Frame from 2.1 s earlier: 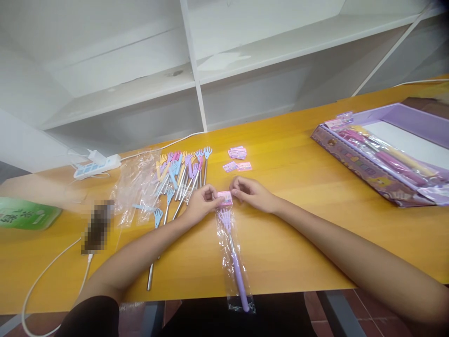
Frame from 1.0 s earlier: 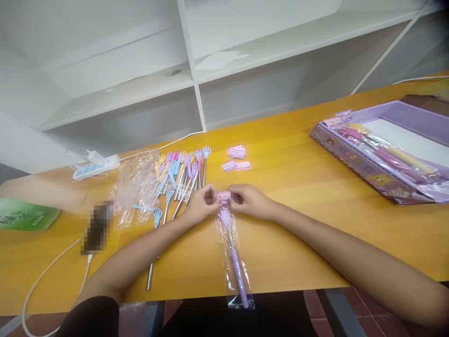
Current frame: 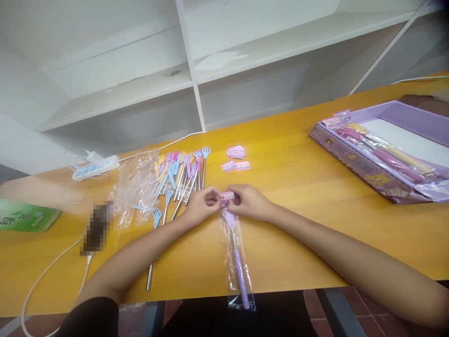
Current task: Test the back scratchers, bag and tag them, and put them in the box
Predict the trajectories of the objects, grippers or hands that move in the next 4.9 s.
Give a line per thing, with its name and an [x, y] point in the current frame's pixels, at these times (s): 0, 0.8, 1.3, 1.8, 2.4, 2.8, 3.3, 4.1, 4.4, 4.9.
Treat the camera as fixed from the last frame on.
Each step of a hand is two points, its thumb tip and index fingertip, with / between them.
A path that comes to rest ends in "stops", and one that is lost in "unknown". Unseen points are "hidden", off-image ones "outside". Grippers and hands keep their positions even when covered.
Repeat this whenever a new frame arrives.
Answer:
bagged purple back scratcher with pink tag: [236, 252] [239, 216] hidden hidden hidden hidden hidden hidden hidden hidden
purple telescopic back scratcher: [183, 194] [183, 194] [183, 194] [183, 194] [183, 194] [183, 194] [183, 194] [179, 197] [176, 193] [178, 184]
pink telescopic back scratcher: hidden hidden hidden hidden hidden hidden [189, 179] [191, 178] [190, 173] [199, 177]
left hand: [228, 205]/[220, 200] [211, 189]/[206, 190] [216, 195]/[218, 196] [219, 205]/[222, 207] [218, 210]/[224, 215] [190, 182]/[197, 184] [187, 181]/[185, 180] [185, 186]/[183, 188] [182, 178]/[182, 176] [185, 174]/[180, 177]
right hand: [228, 204]/[233, 203] [247, 233]/[249, 229] unknown

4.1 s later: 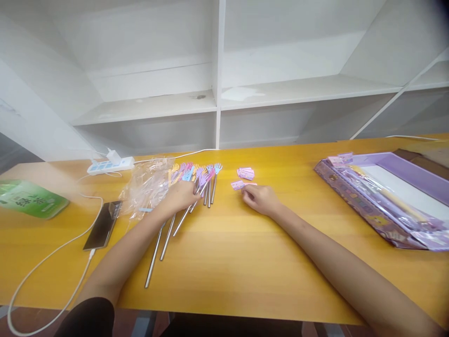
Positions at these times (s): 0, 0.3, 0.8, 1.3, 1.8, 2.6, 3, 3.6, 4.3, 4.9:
purple telescopic back scratcher: [191, 205] [189, 200] [195, 192] [213, 189] [222, 240] [241, 199] [240, 199] [245, 192] [255, 198] [248, 202]
purple handle grip: hidden hidden [203, 186] [203, 186] [203, 186] [203, 186] [203, 185] [206, 190] [195, 201] [198, 207]
pink telescopic back scratcher: [203, 189] [203, 184] [212, 189] [228, 204] stops
left hand: [196, 196]/[194, 197] [196, 187]/[195, 185] [200, 184]/[195, 186] [217, 191]/[217, 197] [235, 221]/[225, 231] [201, 189]/[202, 190] [203, 195]/[199, 196] [202, 197]/[198, 199] [182, 204]/[184, 207] [185, 208]/[188, 208]
right hand: [246, 193]/[245, 196] [246, 193]/[245, 196] [245, 193]/[244, 196] [255, 192]/[254, 182] [242, 221]/[236, 224] [249, 203]/[250, 208] [249, 203]/[250, 209] [249, 200]/[248, 206] [262, 198]/[269, 205] [258, 202]/[266, 207]

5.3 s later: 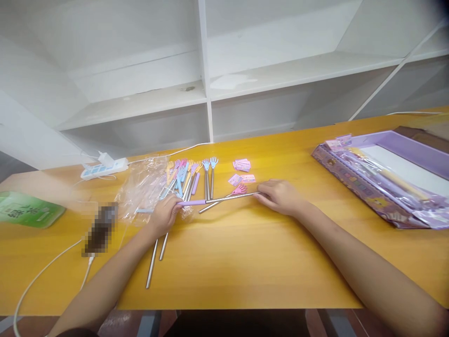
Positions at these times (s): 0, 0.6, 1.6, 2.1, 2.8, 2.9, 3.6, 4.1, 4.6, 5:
purple telescopic back scratcher: [242, 196] [241, 195] [238, 198] [232, 208] [227, 218] [227, 219] [226, 225] [224, 230] stops
purple handle grip: [192, 203] [193, 202] [190, 203] [198, 213] [206, 220] [207, 221] [211, 225] [213, 230] stops
left hand: [179, 205]/[184, 205] [181, 205]/[186, 201] [182, 206]/[186, 203] [193, 216]/[197, 212] [199, 224]/[203, 219] [200, 225]/[205, 220] [205, 230]/[208, 224] [208, 235]/[210, 228] stops
right hand: [255, 194]/[263, 199] [253, 194]/[262, 198] [254, 197]/[265, 201] [244, 209]/[255, 210] [237, 217]/[249, 220] [236, 218]/[248, 221] [233, 223]/[245, 227] [230, 229]/[242, 232] [227, 231]/[239, 233] [227, 232]/[239, 234]

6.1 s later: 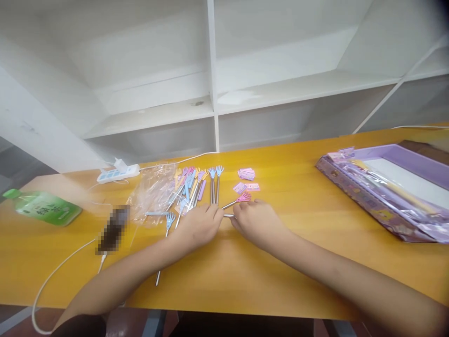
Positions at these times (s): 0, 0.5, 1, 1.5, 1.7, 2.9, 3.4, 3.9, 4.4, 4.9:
purple telescopic back scratcher: [227, 215] [234, 219] [264, 231] [254, 217] [249, 204] [235, 209] [263, 217] [260, 209] [244, 197] [234, 203]
left hand: [216, 218]/[215, 220] [191, 219]/[186, 217] [171, 230]/[164, 232] [156, 212]/[156, 215] [173, 207]/[175, 207] [204, 208]/[201, 209] [159, 210]/[159, 210] unknown
right hand: [237, 214]/[243, 220] [277, 217]/[285, 225] [355, 222]/[367, 224] [341, 216]/[362, 225] [313, 196]/[327, 206] [264, 210]/[267, 214] [377, 219]/[373, 221] [360, 212]/[365, 216] [267, 194]/[268, 197] [240, 204]/[244, 205]

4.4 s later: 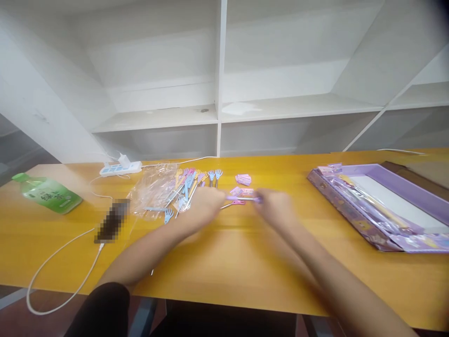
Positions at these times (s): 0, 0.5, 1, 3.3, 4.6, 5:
purple telescopic back scratcher: [240, 198] [230, 203] [236, 204] [220, 214] [261, 205] [248, 215]
purple handle grip: hidden hidden hidden [194, 210] [256, 220] [244, 232]
left hand: [213, 197]/[213, 201] [221, 207]/[225, 211] [216, 203]/[211, 204] unknown
right hand: [261, 197]/[262, 200] [236, 205]/[239, 206] [250, 203]/[253, 206] [230, 215]/[232, 216] [264, 185]/[264, 201] [248, 195]/[248, 212]

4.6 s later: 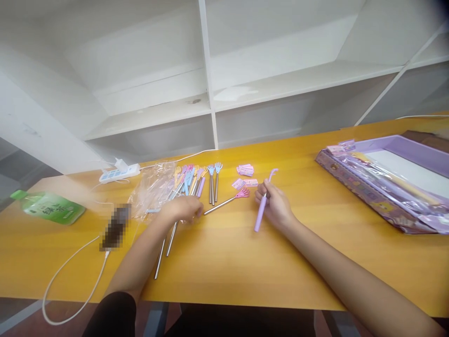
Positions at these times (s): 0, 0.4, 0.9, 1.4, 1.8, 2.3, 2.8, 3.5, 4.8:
purple telescopic back scratcher: [265, 198] [251, 211] [257, 215] [283, 194] [283, 194] [258, 212] [256, 214] [258, 213] [260, 213]
purple handle grip: [260, 215] [248, 229] [258, 236] [269, 211] [267, 210] [254, 233] [256, 236] [260, 235] [261, 234]
clear plastic sleeve bag: hidden [212, 203] [224, 202] [236, 192] [234, 170] [226, 196] [223, 196] [222, 195] [216, 192]
left hand: [189, 222]/[197, 219] [220, 210]/[219, 213] [228, 202]/[226, 193] [202, 191]/[202, 190] [181, 168]/[184, 161] [237, 198]/[240, 192] [232, 216]/[234, 185] [235, 211]/[234, 191] [223, 209]/[225, 187]
right hand: [265, 177]/[267, 193] [249, 190]/[251, 208] [241, 203]/[246, 202] [280, 180]/[287, 181] [277, 179]/[287, 183] [243, 198]/[248, 201] [242, 202]/[247, 204] [239, 201]/[246, 203] [239, 205]/[243, 205]

